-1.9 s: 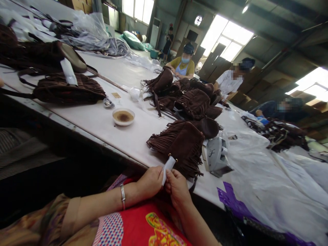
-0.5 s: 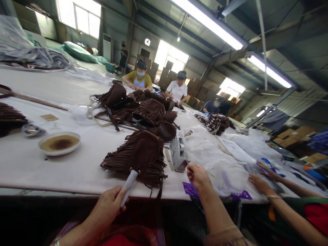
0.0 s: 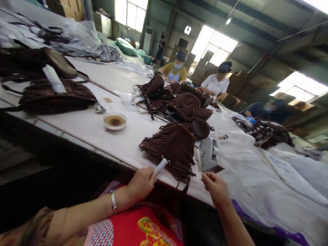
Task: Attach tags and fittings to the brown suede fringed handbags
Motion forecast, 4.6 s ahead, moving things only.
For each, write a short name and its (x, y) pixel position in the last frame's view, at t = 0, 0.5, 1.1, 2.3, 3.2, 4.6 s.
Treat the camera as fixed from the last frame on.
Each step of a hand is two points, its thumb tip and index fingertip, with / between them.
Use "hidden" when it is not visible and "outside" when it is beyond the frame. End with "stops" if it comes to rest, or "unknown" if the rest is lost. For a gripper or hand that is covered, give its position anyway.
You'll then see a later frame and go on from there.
brown suede fringed handbag: (172, 148) (172, 146) (172, 147) (176, 148) (184, 140) (182, 140)
white tissue-wrapped strap bundle: (160, 167) (160, 166) (159, 166) (161, 171) (164, 142) (161, 144)
left hand: (157, 173)/(156, 181) (154, 173)/(155, 176) (155, 172)/(154, 178) (157, 162)/(153, 170) (164, 144)/(164, 140) (157, 174)/(156, 180)
right hand: (202, 174)/(203, 177) (155, 168)/(156, 175) (156, 172)/(155, 174) (194, 188)/(193, 186) (186, 167)/(184, 172) (160, 177)/(157, 180)

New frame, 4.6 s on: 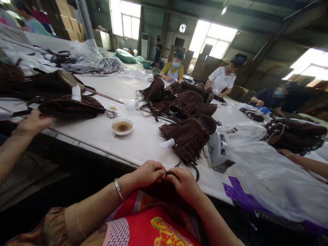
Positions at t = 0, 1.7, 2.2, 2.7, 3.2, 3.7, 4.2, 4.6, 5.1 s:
brown suede fringed handbag: (187, 137) hidden hidden (195, 133) (187, 136) stops
white tissue sleeve: hidden hidden hidden (230, 153) (142, 165) (145, 168) (162, 170) (164, 173) (161, 185)
left hand: (166, 172)/(166, 178) (287, 191)/(281, 193) (257, 184)/(256, 185) (231, 155)/(221, 156) (149, 148)/(146, 152) (151, 156)/(150, 159) (162, 153)/(167, 154) (164, 157)/(170, 152) (167, 180)/(166, 178)

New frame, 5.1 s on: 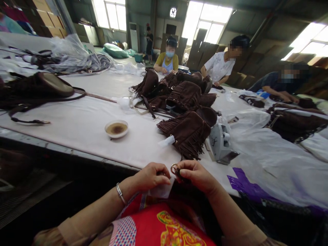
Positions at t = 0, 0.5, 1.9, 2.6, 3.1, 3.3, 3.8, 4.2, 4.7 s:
white tissue sleeve: (163, 187) (161, 183) (160, 180) (161, 182) stops
left hand: (169, 182)/(169, 179) (169, 171)/(165, 171) (165, 176)/(161, 177) (165, 178)/(165, 179) (164, 180)/(163, 181) (164, 180)/(163, 182) (165, 179)/(163, 181) (168, 180)/(165, 181) (168, 180)/(165, 183)
right hand: (180, 173)/(177, 174) (180, 185)/(175, 185) (180, 174)/(177, 175) (176, 176)/(176, 180) (177, 179)/(176, 182) (177, 176)/(177, 179) (179, 177)/(177, 181) stops

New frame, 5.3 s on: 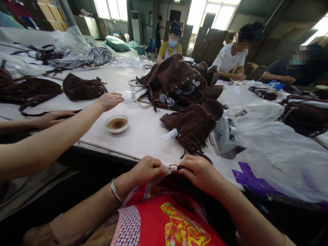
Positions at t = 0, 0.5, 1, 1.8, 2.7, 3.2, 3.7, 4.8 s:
white tissue sleeve: (163, 173) (165, 170) (165, 170) (169, 171) (168, 175) (173, 176) (172, 176) (183, 166)
left hand: (167, 172)/(164, 177) (170, 169)/(170, 170) (167, 167)/(165, 171) (167, 169)/(167, 174) (172, 173)/(167, 181) (178, 173)/(174, 184) (173, 169)/(171, 181) (184, 161)/(181, 173)
right hand: (181, 170)/(180, 173) (177, 175)/(173, 177) (180, 167)/(177, 169) (181, 168)/(178, 169) (184, 169)/(185, 175) (179, 173)/(180, 178) (185, 168)/(187, 172) (190, 165)/(186, 163)

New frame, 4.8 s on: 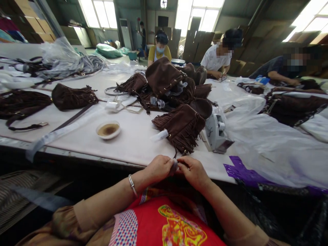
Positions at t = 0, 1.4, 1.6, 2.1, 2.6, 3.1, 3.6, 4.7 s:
white tissue sleeve: (174, 165) (180, 166) (176, 164) (166, 162) (168, 161) (174, 164) (172, 163) (172, 156)
left hand: (174, 161)/(172, 173) (173, 170)/(173, 169) (164, 165)/(164, 167) (162, 163)/(157, 167) (164, 155)/(161, 155) (167, 157)/(163, 157) (167, 159)/(167, 160) (169, 163)/(170, 162)
right hand: (181, 164)/(177, 162) (187, 164)/(182, 163) (190, 165)/(184, 162) (176, 165)/(178, 170) (173, 164)/(173, 167) (166, 154)/(163, 154) (175, 159)/(175, 161) (178, 157)/(178, 162)

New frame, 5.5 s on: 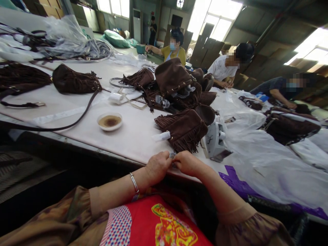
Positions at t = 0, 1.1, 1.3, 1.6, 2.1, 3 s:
brown suede fringed handbag: (184, 128) (184, 132) (185, 132) (185, 133) (181, 131) (169, 123)
white tissue sleeve: (172, 157) (172, 160) (175, 163) (175, 161) (170, 159) (166, 151)
left hand: (169, 163)/(170, 162) (175, 172)/(170, 167) (175, 168)/(172, 168) (173, 165)/(170, 168) (167, 162)/(167, 167) (166, 155)/(165, 158)
right hand: (176, 163)/(174, 167) (174, 168)/(177, 170) (181, 163)/(178, 163) (198, 161)/(195, 161) (177, 147)/(181, 140) (207, 154)/(202, 154)

